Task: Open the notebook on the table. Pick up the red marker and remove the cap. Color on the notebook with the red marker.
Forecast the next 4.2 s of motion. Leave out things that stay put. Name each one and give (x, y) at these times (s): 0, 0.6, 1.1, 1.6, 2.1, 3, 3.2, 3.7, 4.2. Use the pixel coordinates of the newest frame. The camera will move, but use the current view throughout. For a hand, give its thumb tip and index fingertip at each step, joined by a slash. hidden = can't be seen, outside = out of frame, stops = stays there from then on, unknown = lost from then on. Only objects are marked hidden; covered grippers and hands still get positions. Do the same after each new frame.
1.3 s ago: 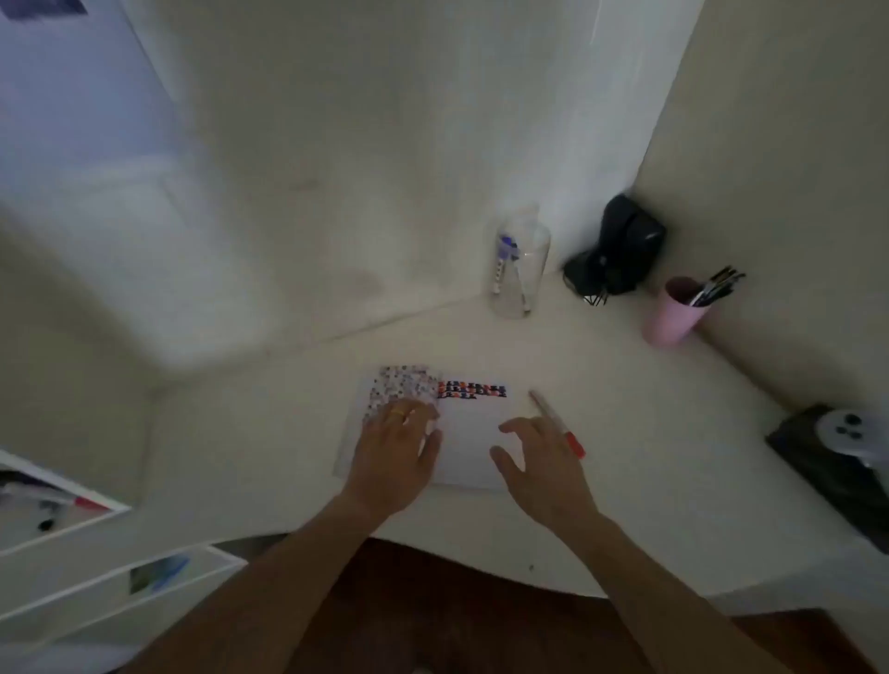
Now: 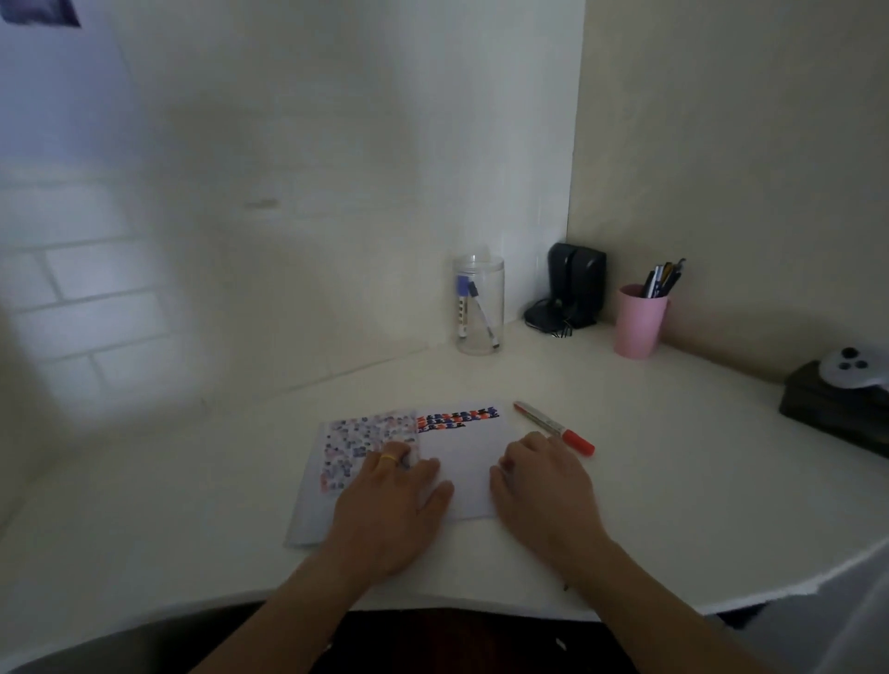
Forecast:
red whiteboard marker: (546, 422) (511, 385) (471, 380) (484, 373) (499, 372) (522, 369) (516, 385) (522, 391) (519, 392)
red marker cap: (578, 443) (512, 430) (462, 420) (441, 392) (456, 386) (428, 390) (432, 401) stops
left hand: (452, 477)/(441, 460) (442, 439)/(436, 403) (443, 392)/(437, 390) (445, 391)/(433, 388) (451, 380)/(441, 390) (433, 405)/(437, 396) (433, 416)/(438, 405) stops
right hand: (496, 463)/(505, 471) (531, 396)/(511, 366) (463, 378)/(460, 375) (471, 373)/(468, 364) (465, 369)/(460, 385) (487, 376)/(481, 376) (476, 398)/(474, 400) (481, 408)/(478, 407) (481, 408)/(479, 409)

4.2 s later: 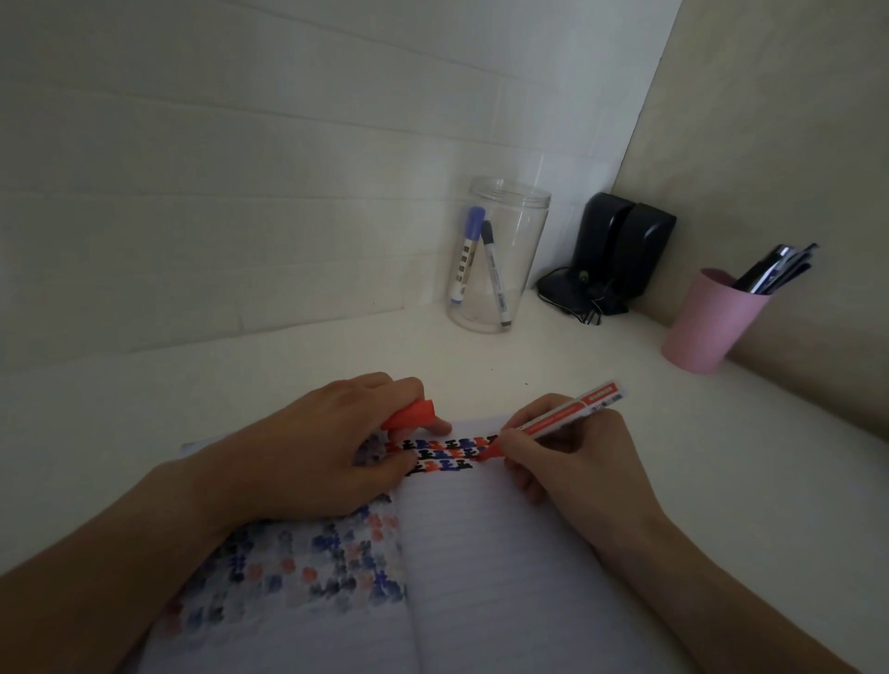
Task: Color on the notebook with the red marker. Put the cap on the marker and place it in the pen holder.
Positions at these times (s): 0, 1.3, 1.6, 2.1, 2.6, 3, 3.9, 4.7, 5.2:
red whiteboard marker: (563, 414) (565, 416) (576, 406) (581, 393) (574, 384) (547, 399) (542, 414) (497, 432) (526, 237)
red marker cap: (413, 416) (413, 417) (413, 417) (425, 377) (426, 381) (447, 392) (448, 411) (538, 363) (584, 172)
left hand: (424, 452)/(428, 436) (424, 454)/(422, 437) (422, 455)/(418, 438) (422, 384)/(421, 388) (425, 391)/(433, 367) (444, 400)/(445, 366) (438, 395)/(447, 376) (405, 399)/(413, 413) (395, 409)/(414, 424)
right hand: (507, 440)/(506, 443) (507, 442)/(508, 445) (514, 420)/(512, 427) (537, 398)/(533, 404) (550, 392)/(535, 376) (532, 402)/(505, 383) (517, 427)/(497, 403) (519, 400)/(547, 341) (548, 219)/(601, 151)

